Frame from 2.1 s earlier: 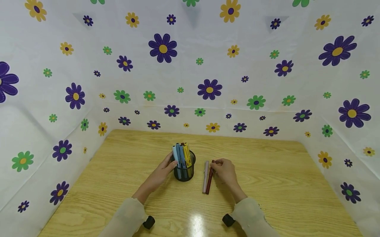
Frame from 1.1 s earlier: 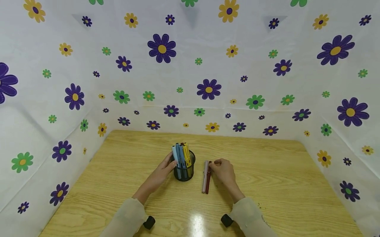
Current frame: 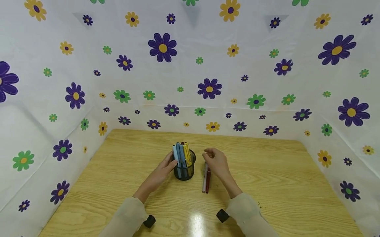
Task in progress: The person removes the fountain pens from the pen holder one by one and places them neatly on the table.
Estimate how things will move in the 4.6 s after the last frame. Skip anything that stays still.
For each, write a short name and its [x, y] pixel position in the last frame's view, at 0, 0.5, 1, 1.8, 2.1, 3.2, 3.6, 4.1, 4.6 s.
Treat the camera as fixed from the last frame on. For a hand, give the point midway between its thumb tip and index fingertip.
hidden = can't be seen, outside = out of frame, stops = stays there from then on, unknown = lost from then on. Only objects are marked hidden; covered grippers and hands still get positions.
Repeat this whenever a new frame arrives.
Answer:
yellow fountain pen: [189, 157] [189, 157] [189, 157] [188, 158] [188, 158] [188, 155] [189, 153] [195, 148] [202, 145]
right hand: [204, 152] [197, 146] [191, 145] [187, 146] [185, 146] [191, 148] [193, 146] [200, 141] [209, 138]

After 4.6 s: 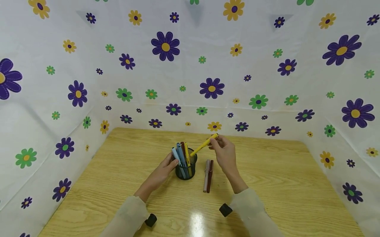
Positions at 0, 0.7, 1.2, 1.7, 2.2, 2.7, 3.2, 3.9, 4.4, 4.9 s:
yellow fountain pen: [204, 145] [211, 144] [219, 145] [228, 149] [237, 152] [239, 156] [236, 161] [231, 166] [229, 170] [227, 171]
right hand: [211, 138] [218, 136] [226, 137] [236, 140] [244, 143] [246, 146] [242, 150] [236, 154] [233, 157] [231, 158]

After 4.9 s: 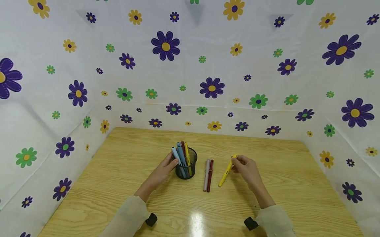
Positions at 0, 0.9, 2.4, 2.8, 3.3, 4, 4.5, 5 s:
yellow fountain pen: [227, 170] [223, 173] [215, 176] stops
right hand: [231, 158] [225, 160] [217, 163] [217, 163] [219, 162] [214, 153] [205, 148] [197, 146]

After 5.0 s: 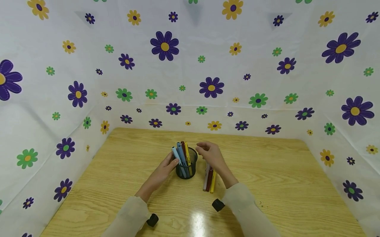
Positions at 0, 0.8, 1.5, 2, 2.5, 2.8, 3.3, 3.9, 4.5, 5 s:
yellow fountain pen: [188, 157] [188, 157] [189, 157] [191, 156] [194, 155] [196, 154] [202, 151] [221, 147] [232, 151] [242, 155]
right hand: [197, 145] [188, 145] [186, 145] [190, 146] [197, 144] [201, 145] [210, 143] [229, 141] [240, 143] [249, 146]

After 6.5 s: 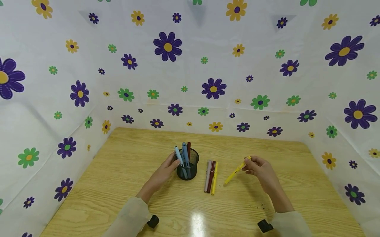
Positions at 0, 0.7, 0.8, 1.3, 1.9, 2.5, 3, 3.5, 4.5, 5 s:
yellow fountain pen: [237, 170] [229, 177] [228, 178] [225, 178] [222, 178] [219, 178] stops
right hand: [244, 158] [234, 164] [233, 165] [230, 164] [227, 162] [224, 164] [224, 164] [224, 163] [208, 150] [198, 146]

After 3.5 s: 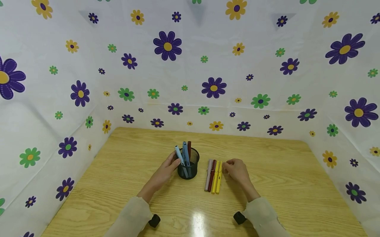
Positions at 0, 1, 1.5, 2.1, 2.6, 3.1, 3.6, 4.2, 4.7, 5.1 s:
dark red fountain pen: [189, 154] [189, 154] [189, 154] [189, 154] [189, 155] [191, 154] [195, 152] [201, 150] [207, 148] [215, 147]
right hand: [224, 163] [209, 149] [198, 145] [192, 144] [188, 145] [191, 144] [199, 141] [209, 139] [215, 139] [223, 139]

